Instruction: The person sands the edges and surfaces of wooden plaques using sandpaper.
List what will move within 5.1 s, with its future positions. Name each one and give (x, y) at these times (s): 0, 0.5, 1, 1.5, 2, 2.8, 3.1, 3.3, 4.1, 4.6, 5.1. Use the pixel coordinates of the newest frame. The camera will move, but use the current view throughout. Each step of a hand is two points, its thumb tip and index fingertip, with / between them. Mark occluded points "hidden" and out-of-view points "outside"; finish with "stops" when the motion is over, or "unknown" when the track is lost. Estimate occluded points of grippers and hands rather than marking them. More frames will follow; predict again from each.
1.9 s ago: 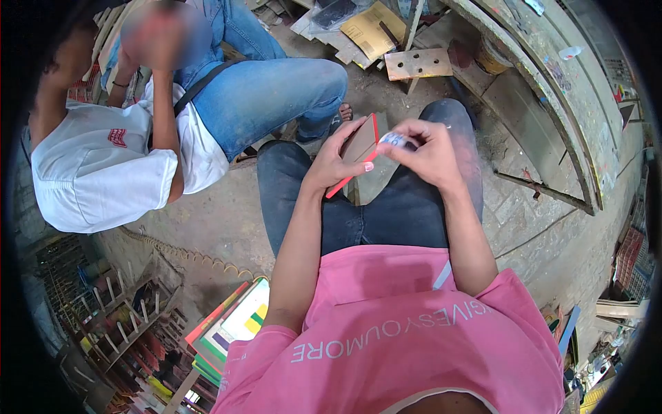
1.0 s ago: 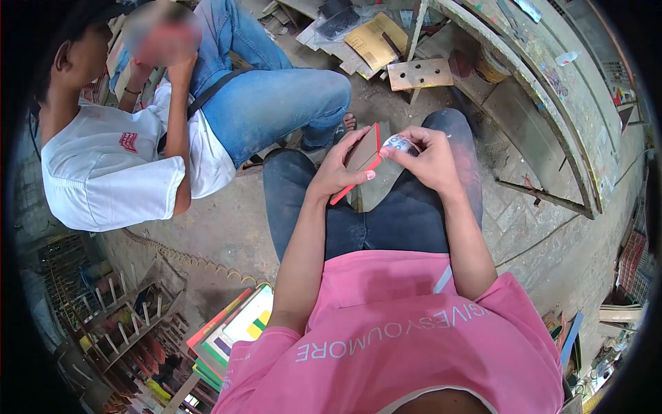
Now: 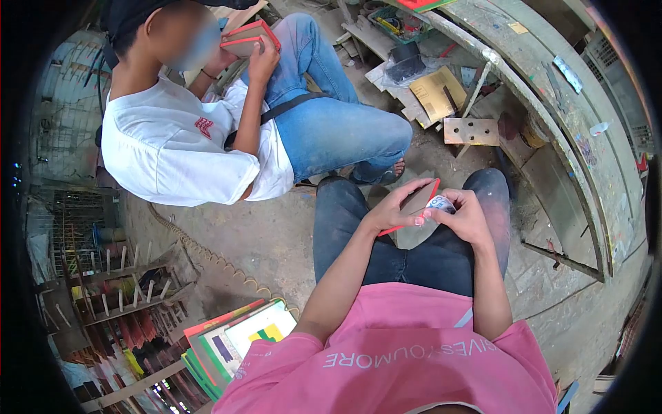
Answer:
red-edged wooden plaque: (417, 203) (417, 202) (417, 204) (417, 212) (419, 209) (415, 208) (414, 207) (412, 209) (423, 197) (508, 39) (519, 42)
small piece of sandpaper: (441, 203) (437, 205) (438, 205) (447, 195) (449, 193) (438, 206) (448, 196) (444, 196) (434, 194) (547, 60) (558, 55)
left hand: (423, 225)/(431, 180) (424, 224)/(431, 181) (421, 228)/(432, 182) (420, 235)/(438, 186) (421, 236)/(436, 184) (414, 238)/(434, 185) (413, 237)/(432, 183) (411, 239)/(430, 186) (417, 179)/(411, 164) (389, 180)/(390, 177) (270, 319)/(290, 316)
right hand: (427, 213)/(434, 213) (426, 214)/(433, 214) (426, 214)/(433, 213) (436, 202)/(447, 206) (437, 200)/(444, 202) (429, 209)/(434, 204) (435, 203)/(441, 199) (432, 203)/(441, 199) (426, 202)/(436, 189) (533, 56)/(536, 64) (544, 48)/(563, 63)

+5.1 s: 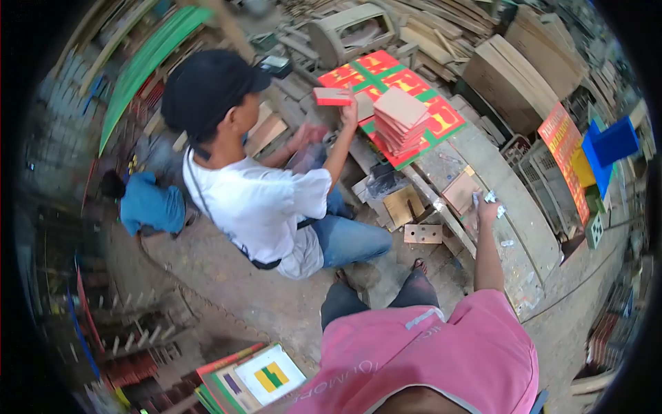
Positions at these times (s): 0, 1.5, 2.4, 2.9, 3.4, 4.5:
left hand: (310, 356)/(319, 354) (357, 373)/(367, 370) (342, 369)/(352, 369) (341, 373)/(350, 374) (335, 373)/(344, 374) (325, 359)/(334, 361)
right hand: (478, 194)/(492, 199) (478, 301)/(482, 305) (472, 323)/(473, 327) (472, 332)/(473, 336) (467, 338)/(467, 341) (457, 326)/(457, 328)

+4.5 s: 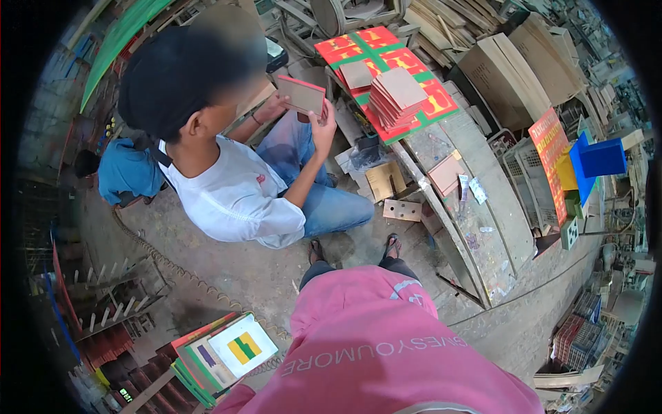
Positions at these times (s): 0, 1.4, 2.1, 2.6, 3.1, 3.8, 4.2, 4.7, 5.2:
pair of red-edged wooden plaques: (400, 88) (400, 88) (400, 88) (397, 85) (393, 79) (424, 157) (401, 261) (396, 261) (397, 279)
small stack of red-edged wooden plaques: hidden hidden hidden hidden (391, 92) (441, 167) (397, 259) (388, 263) (387, 283)
left hand: (304, 331)/(312, 334) (324, 249)/(297, 245) (316, 246)/(291, 248) (316, 244)/(292, 246) (319, 237)/(298, 240) (325, 240)/(300, 239) (387, 254)/(389, 235) (393, 255)/(386, 244) (394, 317)/(362, 265)
right hand: (434, 304)/(433, 306) (390, 242)/(406, 227) (389, 242)/(409, 227) (388, 106)/(416, 72) (391, 102)/(403, 70) (443, 176)/(425, 148) (436, 260)/(403, 240) (409, 269)/(412, 247) (406, 272)/(384, 269)

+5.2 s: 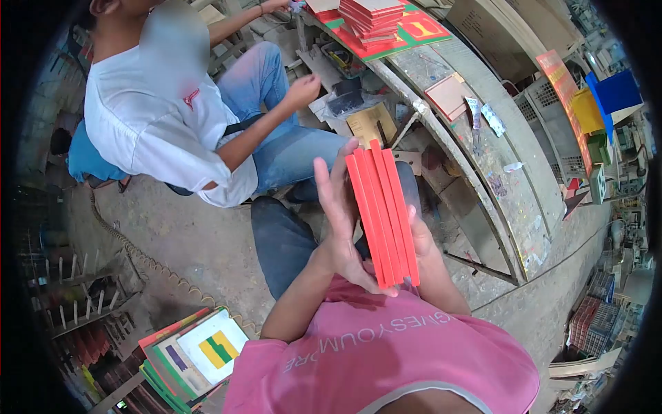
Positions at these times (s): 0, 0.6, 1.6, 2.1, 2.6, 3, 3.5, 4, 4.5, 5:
pair of red-edged wooden plaques: (396, 214) (404, 222) (391, 195) (382, 192) (377, 191) (392, 188) (410, 193) (437, 203) (476, 226) (475, 240)
small stack of red-edged wooden plaques: (374, 218) (379, 229) (370, 208) (361, 208) (349, 209) (349, 214) (342, 216) (345, 211) (405, 247) (395, 238)
left hand: (397, 293)/(310, 159) (412, 291)/(327, 178) (408, 264)/(314, 135) (401, 264)/(298, 153) (384, 257)/(297, 157) (353, 256)/(299, 156) (312, 231)/(319, 147) (323, 234)/(318, 146) (392, 221)/(399, 215) (398, 217)/(394, 194)
right hand: (412, 204)/(370, 203) (408, 227)/(371, 205) (401, 191)/(360, 199) (403, 189)/(362, 194) (395, 192)/(361, 195) (403, 192)/(379, 190) (421, 201)/(402, 194) (459, 217)/(444, 189) (488, 241)/(494, 207) (512, 221)/(503, 218)

